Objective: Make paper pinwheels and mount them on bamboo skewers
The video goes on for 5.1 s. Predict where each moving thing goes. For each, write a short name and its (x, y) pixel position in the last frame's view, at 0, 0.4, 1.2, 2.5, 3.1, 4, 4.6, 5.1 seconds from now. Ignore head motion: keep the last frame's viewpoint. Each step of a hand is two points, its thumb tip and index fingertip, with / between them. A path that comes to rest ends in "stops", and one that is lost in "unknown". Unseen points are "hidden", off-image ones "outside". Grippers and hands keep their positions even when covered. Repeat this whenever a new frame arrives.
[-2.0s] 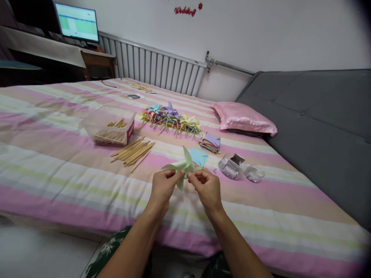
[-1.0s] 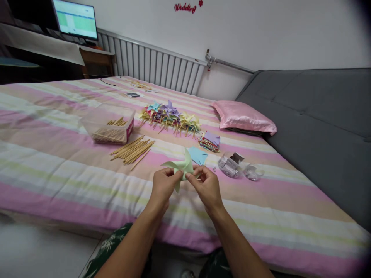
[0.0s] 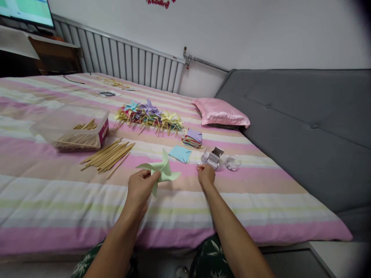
light green paper pinwheel: (161, 170) (161, 169) (161, 170) (165, 167) (167, 167) (166, 167) (168, 167) (170, 168)
left hand: (162, 173)/(159, 178) (161, 173)/(160, 177) (161, 173)/(156, 180) (169, 173)/(169, 176) (170, 174)/(171, 173) (167, 173)/(169, 170) (170, 174)/(171, 174) (169, 175)/(170, 178)
right hand: (199, 169)/(197, 168) (195, 171)/(191, 171) (194, 173)/(191, 172) (170, 175)/(169, 174) (169, 174)/(168, 174) (169, 176)/(168, 175) (171, 174)/(171, 177) (170, 175)/(170, 167)

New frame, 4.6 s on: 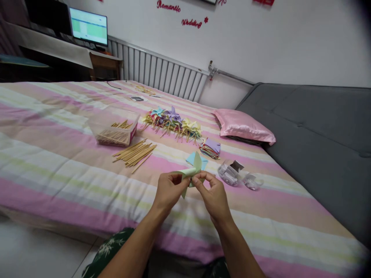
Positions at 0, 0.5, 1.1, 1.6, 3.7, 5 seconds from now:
light green paper pinwheel: (192, 170) (194, 171) (195, 173) (197, 173) (200, 177) (202, 189)
bamboo skewer: (142, 163) (142, 163) (142, 163) (142, 163) hidden (196, 180)
left hand: (194, 178)/(194, 177) (193, 178)/(193, 182) (191, 179)/(192, 183) (193, 180)/(194, 185) unknown
right hand: (194, 177)/(194, 180) (194, 178)/(194, 170) (194, 178)/(190, 176) (195, 178)/(192, 175) (201, 177)/(196, 175) (205, 186)/(205, 185)

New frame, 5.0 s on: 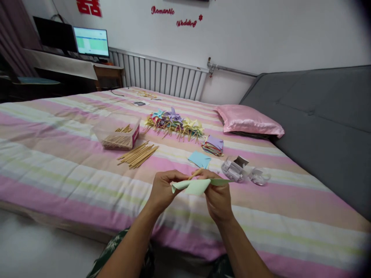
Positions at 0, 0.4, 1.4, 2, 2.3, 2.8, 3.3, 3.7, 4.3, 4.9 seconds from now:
bamboo skewer: (192, 177) (194, 178) (194, 178) (195, 182) (193, 180) (193, 180) (192, 181) (193, 182) (191, 183) (198, 181)
left hand: (194, 185)/(191, 180) (195, 187)/(193, 181) (193, 189)/(192, 182) (195, 191)/(193, 185) (195, 190)/(192, 183) (194, 188)/(191, 182) (193, 186)/(190, 183) (194, 188)/(191, 184) (194, 189)/(192, 185) (196, 187)/(194, 187)

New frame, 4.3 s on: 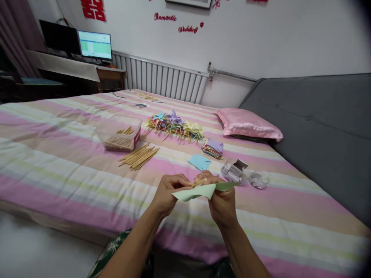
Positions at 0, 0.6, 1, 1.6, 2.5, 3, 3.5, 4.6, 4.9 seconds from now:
light green paper pinwheel: (201, 191) (203, 186) (213, 166) (211, 164) (206, 162) (200, 157) (202, 160) (208, 161) (209, 160)
bamboo skewer: (194, 185) (199, 183) (202, 182) (202, 180) (198, 178) (193, 175) (194, 177) (201, 172) (201, 172)
left hand: (196, 191)/(193, 187) (198, 189)/(195, 189) (204, 186)/(204, 188) (206, 190)/(205, 192) (203, 187)/(202, 189) (198, 182)/(198, 183) (198, 183)/(198, 185) (199, 187)/(196, 188) (200, 186)/(197, 188)
right hand: (202, 188)/(202, 189) (202, 184)/(206, 181) (213, 169)/(216, 164) (215, 168)/(212, 165) (216, 167)/(210, 163) (208, 170)/(205, 173) (219, 168)/(216, 170) (210, 169)/(209, 168) (206, 170)/(205, 172)

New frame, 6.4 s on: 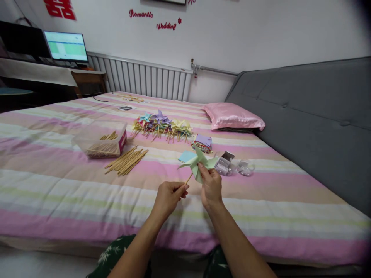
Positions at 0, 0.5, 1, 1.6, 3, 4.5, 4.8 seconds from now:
light green paper pinwheel: (198, 162) (200, 163) (200, 163) (201, 163) (185, 155) (173, 160) (174, 161)
bamboo skewer: (188, 179) (190, 180) (190, 180) (190, 181) (182, 173) (175, 179) (174, 179)
left hand: (188, 185)/(191, 192) (189, 187)/(190, 197) (189, 187)/(190, 197) (189, 188)/(190, 198) (185, 180)/(186, 185) (168, 174)/(166, 175) (169, 176)/(168, 178)
right hand: (201, 164)/(199, 163) (201, 163)/(199, 164) (199, 164)/(199, 164) (198, 164)/(200, 165) (200, 164)/(197, 169) (174, 180)/(172, 183) (172, 183)/(171, 180)

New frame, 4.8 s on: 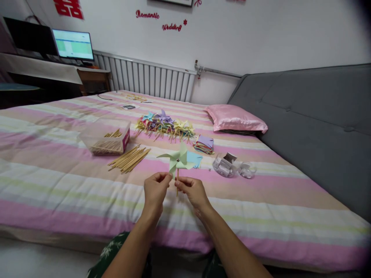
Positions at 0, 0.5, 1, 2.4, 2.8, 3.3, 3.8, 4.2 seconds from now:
light green paper pinwheel: (177, 160) (178, 160) (178, 158) (195, 156) (196, 158) (201, 159) (200, 158) (183, 147)
bamboo skewer: (177, 178) (177, 182) (178, 177) (186, 177) (186, 172) (193, 169) (189, 166) (181, 169)
left hand: (172, 174)/(171, 177) (174, 176)/(173, 179) (173, 173)/(172, 175) (187, 186)/(186, 186) (183, 183)/(182, 184) (186, 185)/(184, 187) (187, 182)/(185, 183) (186, 179)/(184, 179)
right hand: (176, 181)/(174, 178) (174, 183)/(177, 180) (175, 181)/(178, 180) (197, 166)/(195, 168) (201, 166)/(202, 167) (203, 164)/(205, 168) (195, 167)/(199, 164) (197, 167)/(199, 168)

